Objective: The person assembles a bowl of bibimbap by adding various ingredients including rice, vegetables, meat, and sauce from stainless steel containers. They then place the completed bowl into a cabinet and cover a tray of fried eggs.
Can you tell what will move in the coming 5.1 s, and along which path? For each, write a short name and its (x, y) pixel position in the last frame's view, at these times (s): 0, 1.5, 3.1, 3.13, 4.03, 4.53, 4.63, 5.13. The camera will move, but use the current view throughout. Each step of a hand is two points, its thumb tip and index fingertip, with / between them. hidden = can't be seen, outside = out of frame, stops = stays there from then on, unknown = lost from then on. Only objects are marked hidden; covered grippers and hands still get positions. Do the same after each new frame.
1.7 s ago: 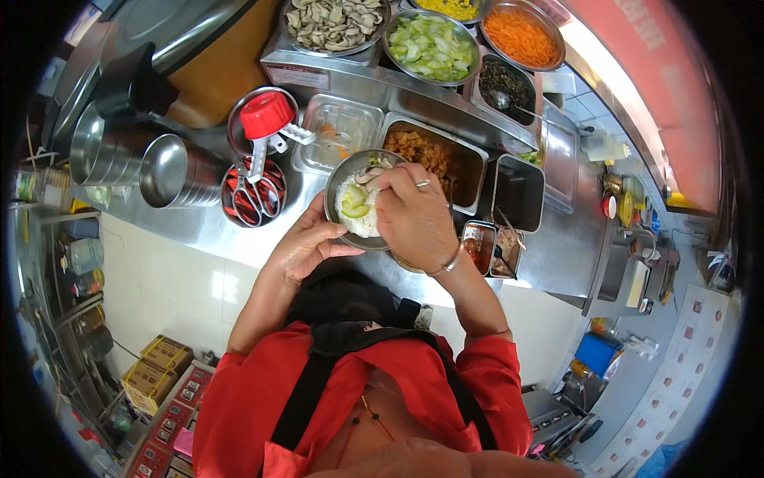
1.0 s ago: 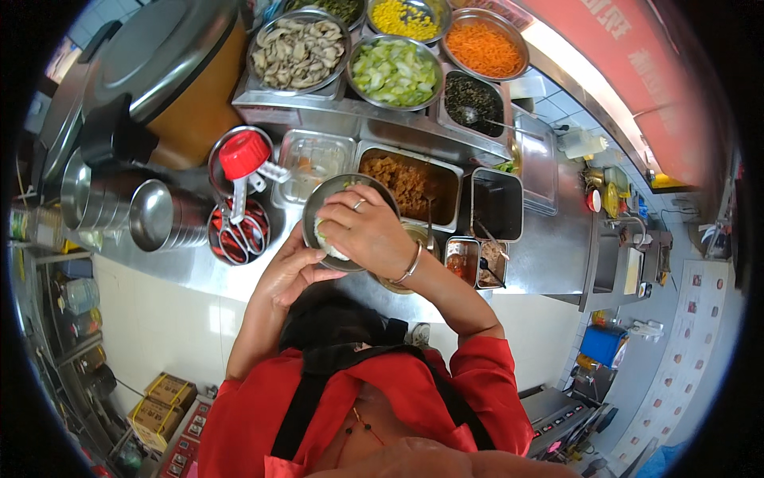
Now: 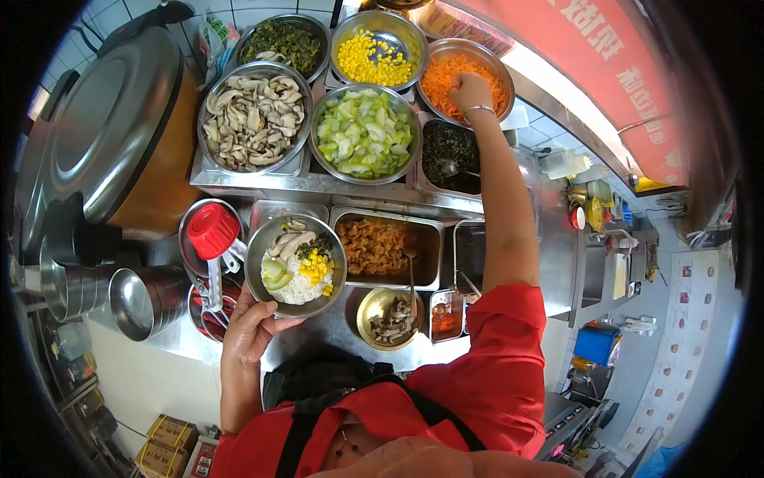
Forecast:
steel bowl of rice and toppings: (296, 265) (296, 263) (326, 250) (327, 250) (370, 226) (395, 214) (397, 213) (420, 172)
long steel serving spoon: (470, 173) (470, 173) (483, 171) (484, 175) (481, 181) (493, 181) (492, 182) (520, 178)
pinch of shredded carrot: hidden (308, 283) (342, 267) (343, 267) (383, 241) (409, 229) (411, 227) (440, 174)
left hand: (274, 306)/(268, 267) (287, 306)/(271, 267) (310, 295)/(298, 250) (312, 294)/(300, 250) (349, 262)/(339, 226) (372, 249)/(363, 215) (375, 247)/(366, 212) (428, 208)/(393, 187)
right hand: (456, 85)/(456, 82) (326, 284)/(317, 278) (508, 170)/(498, 168) (508, 174)/(498, 172) (508, 185)/(496, 183) (523, 188)/(511, 186) (522, 189)/(510, 186) (558, 192)/(543, 186)

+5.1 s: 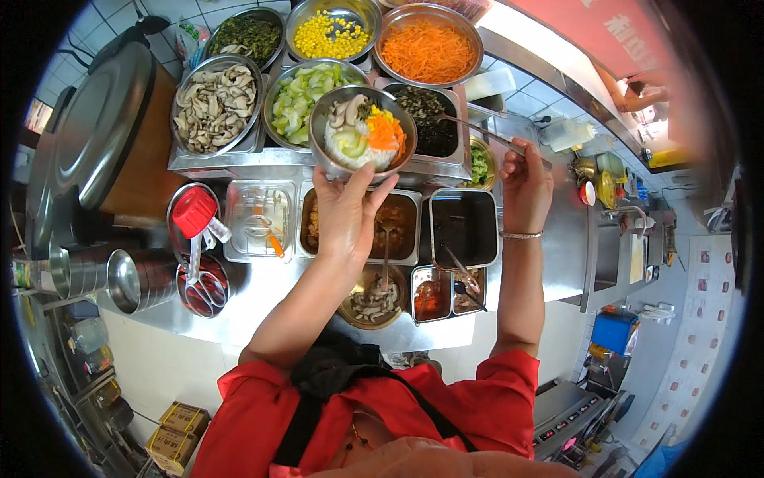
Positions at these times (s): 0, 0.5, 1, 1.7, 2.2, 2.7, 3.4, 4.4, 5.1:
steel bowl of rice and toppings: (363, 133) (384, 120) (387, 120) (366, 158) (286, 260) (265, 308) (253, 308) (245, 313) (265, 320)
long steel serving spoon: (483, 131) (472, 150) (474, 172) (466, 146) stops
pinch of shredded carrot: (386, 133) hidden hidden (393, 163) (309, 275) (284, 321) (272, 319) (263, 324) (282, 330)
left hand: (371, 168)/(340, 152) (396, 148)/(361, 136) (397, 150)/(364, 135) (354, 201)/(339, 170) (265, 303)/(262, 264) (244, 341)/(246, 310) (240, 346)/(232, 308) (230, 346)/(225, 309) (248, 351)/(243, 314)
right hand: (535, 147)/(516, 141) (522, 175)/(502, 165) (506, 202)/(498, 188) (494, 146)/(482, 147) (494, 225)/(493, 222) (351, 363)/(358, 348) (327, 282)/(324, 268) (266, 171)/(261, 163) (315, 244)/(317, 239)

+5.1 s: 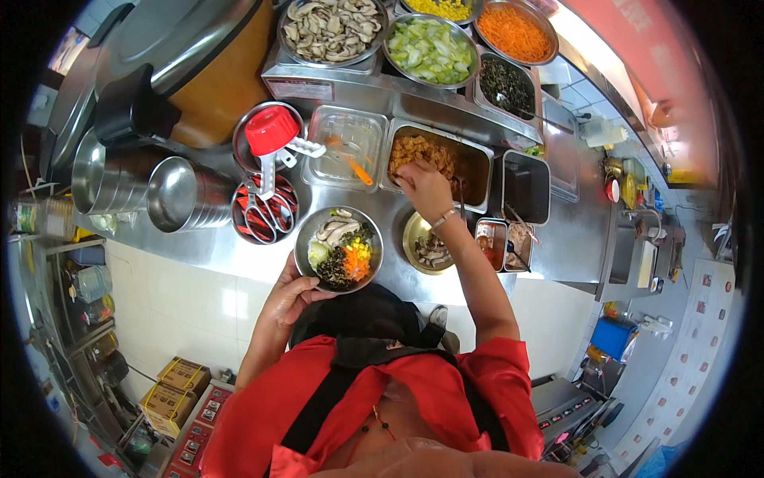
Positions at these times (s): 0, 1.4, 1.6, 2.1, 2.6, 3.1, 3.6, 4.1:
steel bowl of rice and toppings: (339, 250) (367, 248) (378, 253) (374, 250) (375, 257) (378, 256) (376, 253) (360, 248)
pinch of shredded carrot: (357, 262) (384, 266) (394, 272) (387, 267) (387, 272) (391, 271) (387, 268) (373, 257)
left hand: (317, 282)/(310, 244) (342, 276)/(344, 239) (347, 279)/(351, 242) (341, 271)/(346, 242) (346, 273)/(348, 247) (350, 270)/(355, 247) (350, 270)/(352, 249) (339, 267)/(335, 252)
right hand: (401, 178)/(404, 173) (524, 446)/(531, 449) (506, 334)/(523, 329) (462, 298)/(472, 292) (456, 289)/(464, 283) (474, 289)/(487, 282) (504, 288)/(518, 284) (525, 265)/(525, 265)

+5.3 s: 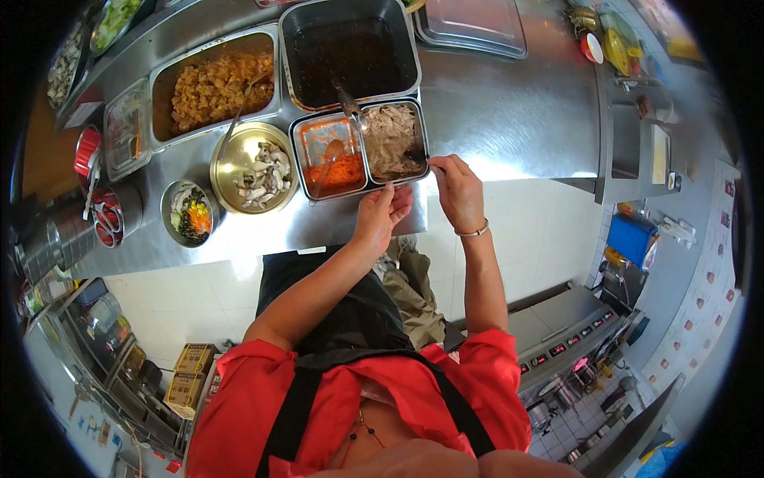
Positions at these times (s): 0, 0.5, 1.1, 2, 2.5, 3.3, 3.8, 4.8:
black plastic spoon: (424, 160) (420, 165) (412, 166) (407, 163) (418, 160) (217, 195) (200, 211) (197, 201)
left hand: (389, 184)/(401, 189) (387, 185)/(399, 193) (381, 183)/(397, 190) (381, 182)/(398, 191) (383, 216)/(391, 222) (200, 264)/(201, 257) (185, 232)/(177, 227) (187, 223)/(181, 211)
right hand: (437, 169)/(437, 164) (436, 162)/(430, 163) (435, 157)/(426, 160) (429, 153)/(419, 158) (450, 154)/(438, 157) (224, 188)/(220, 188) (205, 212)/(200, 208) (201, 198)/(197, 193)

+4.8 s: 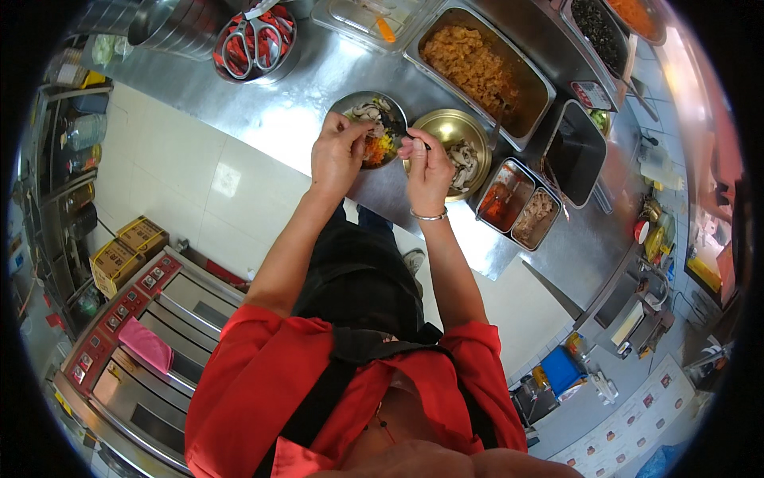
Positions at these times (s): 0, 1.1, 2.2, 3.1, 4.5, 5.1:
steel bowl of rice and toppings: (369, 129) (369, 129) (357, 125) (435, 186) (496, 170) (523, 151)
black plastic spoon: (396, 134) (395, 146) (503, 213) (483, 235) (522, 233) (522, 233)
metal sauce ladle: (556, 183) (556, 183) (556, 183) (556, 183) (583, 176) (594, 204)
pinch of shredded carrot: (375, 149) (375, 149) (365, 147) (432, 217) (495, 202) (520, 180)
left hand: (356, 137)/(367, 124) (353, 143)/(371, 128) (339, 158)/(336, 135) (399, 216)/(396, 167) (478, 208)/(466, 160) (500, 178)/(496, 141)
right hand: (418, 140)/(413, 131) (414, 161)/(409, 152) (527, 243)/(520, 230) (490, 261)/(498, 255) (582, 170)/(579, 170) (601, 225)/(600, 220)

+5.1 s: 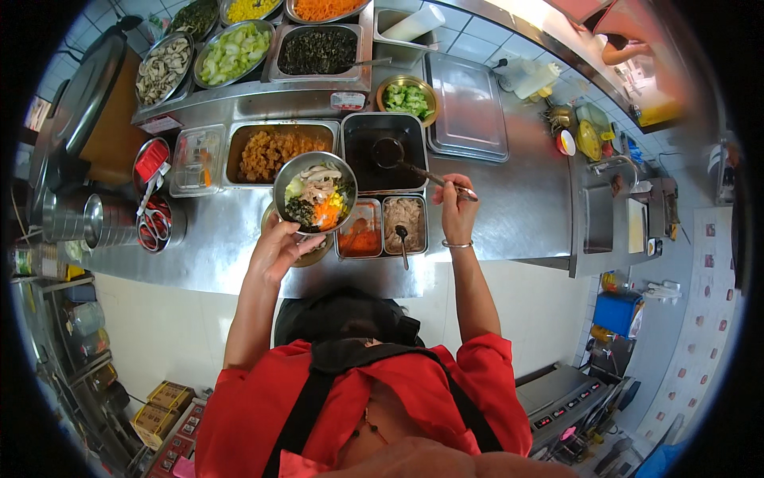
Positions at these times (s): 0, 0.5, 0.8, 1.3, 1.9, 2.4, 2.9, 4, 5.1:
steel bowl of rice and toppings: (315, 192) (322, 179) (325, 176) (330, 172) (333, 170) (338, 166) (340, 166) (351, 227) (457, 272)
metal sauce ladle: (425, 174) (431, 174) (434, 170) (436, 167) (438, 162) (403, 171) (421, 172) (396, 187) hidden
pinch of shredded carrot: (326, 214) (331, 199) (335, 195) (339, 191) (341, 188) (350, 184) (354, 184) (356, 256) hidden
left hand: (298, 227)/(294, 202) (302, 211)/(299, 191) (305, 206)/(303, 185) (311, 202)/(302, 184) (314, 200)/(306, 182) (320, 195)/(312, 177) (322, 196)/(317, 179) (322, 254)/(325, 218) (465, 280)/(449, 264)
right hand: (448, 183)/(445, 181) (457, 184)/(453, 181) (467, 181)/(462, 178) (465, 180)/(461, 176) (479, 178)/(474, 173) (442, 205)/(439, 202) (437, 270)/(437, 269) (419, 188)/(424, 176) (485, 232)/(494, 228)

